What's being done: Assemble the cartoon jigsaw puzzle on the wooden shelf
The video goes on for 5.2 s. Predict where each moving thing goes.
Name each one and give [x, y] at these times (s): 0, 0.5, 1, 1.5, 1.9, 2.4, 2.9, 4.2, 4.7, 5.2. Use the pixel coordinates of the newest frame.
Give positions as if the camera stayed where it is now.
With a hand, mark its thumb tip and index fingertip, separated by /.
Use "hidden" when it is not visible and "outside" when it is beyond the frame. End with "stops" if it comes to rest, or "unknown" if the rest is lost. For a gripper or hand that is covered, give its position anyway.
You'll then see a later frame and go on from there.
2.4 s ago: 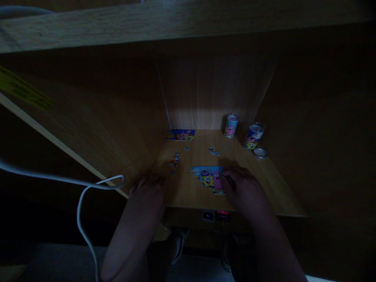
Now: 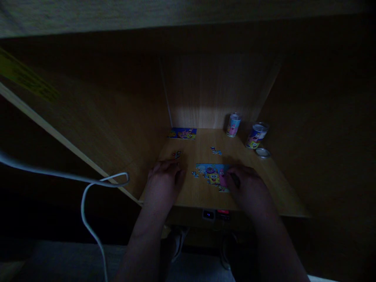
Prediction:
blue and green jigsaw piece: [190, 149] [190, 149] [190, 149] [190, 149] [190, 149] [190, 149] [190, 149] [190, 149] [190, 157] [190, 158]
left hand: [181, 172]/[182, 173] [195, 179]/[197, 177] [198, 180]/[198, 177] [198, 180]/[198, 176] [199, 179]/[199, 175] [196, 178]/[203, 177] [195, 179]/[203, 179] [194, 177]/[198, 177] [191, 176]/[194, 177] [185, 175]/[187, 175]
right hand: [228, 174]/[226, 178] [227, 174]/[226, 178] [228, 174]/[226, 177] [228, 175]/[226, 177] [227, 176]/[225, 179] [226, 176]/[225, 177] [226, 175]/[225, 176] [205, 158]/[204, 155] [202, 160]/[195, 157] [201, 166]/[197, 159]

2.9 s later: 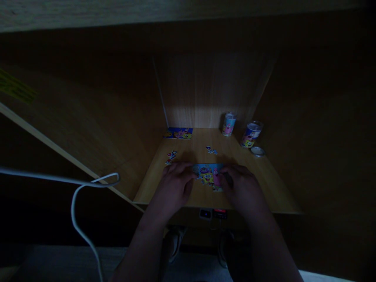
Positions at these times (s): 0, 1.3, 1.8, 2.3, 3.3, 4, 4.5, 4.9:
light blue jigsaw piece: [214, 152] hidden hidden hidden hidden [193, 179] [200, 178] [202, 179]
left hand: [190, 179]/[198, 179] [189, 177]/[193, 177] [186, 176]/[189, 177] [180, 175]/[183, 175] [187, 175]/[188, 172] [192, 182]/[192, 178] [197, 178]/[200, 179] [198, 179]/[200, 181]
right hand: [221, 175]/[220, 176] [201, 158]/[200, 155] [197, 160]/[191, 157] [197, 165]/[193, 159] [232, 174]/[228, 172] [225, 176]/[220, 176] stops

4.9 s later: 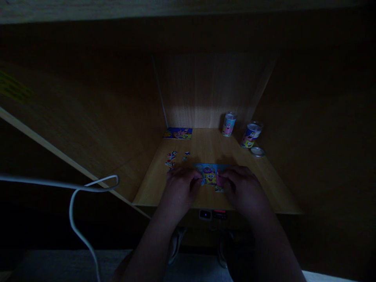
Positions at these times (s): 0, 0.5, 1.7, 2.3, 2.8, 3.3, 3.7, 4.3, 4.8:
yellow and blue jigsaw piece: hidden hidden hidden hidden [174, 174] [174, 174] [176, 175] [181, 179] [184, 181]
left hand: [199, 180]/[201, 182] [196, 183]/[205, 187] [201, 183]/[206, 177] [184, 173]/[191, 170] [163, 177]/[171, 166] [157, 177]/[166, 166] [172, 178]/[174, 178] [177, 182]/[178, 182] [180, 183]/[180, 182]

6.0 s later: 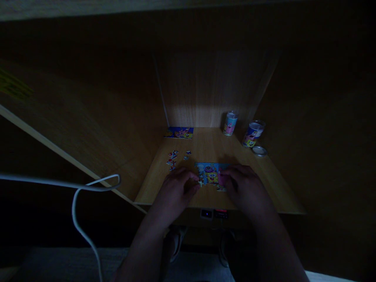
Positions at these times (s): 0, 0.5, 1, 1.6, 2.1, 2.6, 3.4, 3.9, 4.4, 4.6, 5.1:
blue and green jigsaw piece: [186, 157] [186, 157] [186, 157] [186, 157] [186, 157] [188, 166] [192, 182] [196, 180] [201, 179] stops
yellow and blue jigsaw piece: [200, 183] [213, 188] stops
left hand: [196, 186]/[199, 182] [211, 192]/[213, 189] [212, 190]/[214, 187] [217, 193]/[219, 194] [218, 194]/[220, 193] [194, 172]/[193, 158] [190, 185]/[189, 178] [192, 183]/[195, 180] [196, 182]/[200, 178] [197, 182]/[200, 178] [197, 180]/[201, 182]

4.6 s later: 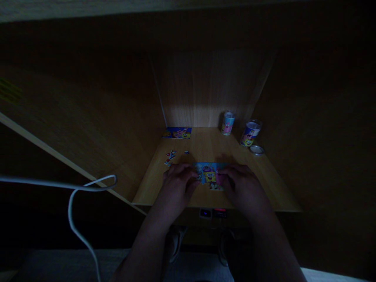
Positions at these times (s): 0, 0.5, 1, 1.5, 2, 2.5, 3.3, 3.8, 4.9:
left hand: [195, 182]/[198, 177] [195, 180]/[199, 182] [179, 174]/[188, 171] [194, 182]/[195, 177] [192, 181]/[195, 181] [192, 179]/[195, 178] [194, 179]/[195, 179] [193, 178]/[195, 178] [196, 181]/[196, 179]
right hand: [224, 176]/[219, 175] [224, 177]/[218, 175] [224, 177]/[219, 175] [220, 178]/[213, 174] [209, 185]/[200, 176] [207, 183]/[201, 177] [208, 184]/[201, 181] [208, 186]/[199, 177] [207, 185]/[198, 176]

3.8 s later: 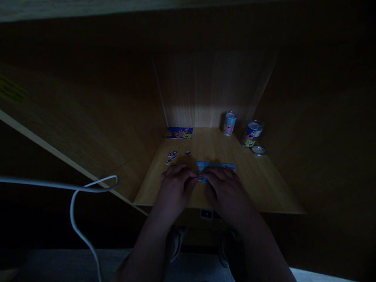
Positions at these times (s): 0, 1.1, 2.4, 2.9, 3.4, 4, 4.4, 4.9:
blue and green jigsaw piece: [200, 179] hidden [196, 186] [205, 185] stops
left hand: [194, 179]/[197, 179] [197, 181]/[197, 180] [195, 188]/[196, 187] [203, 189]/[206, 185] [202, 187]/[205, 183] [201, 188]/[204, 188] [198, 186]/[205, 187] [184, 181]/[196, 177]
right hand: [210, 186]/[200, 177] [209, 186]/[199, 177] [220, 180]/[212, 173] [221, 176]/[218, 174] stops

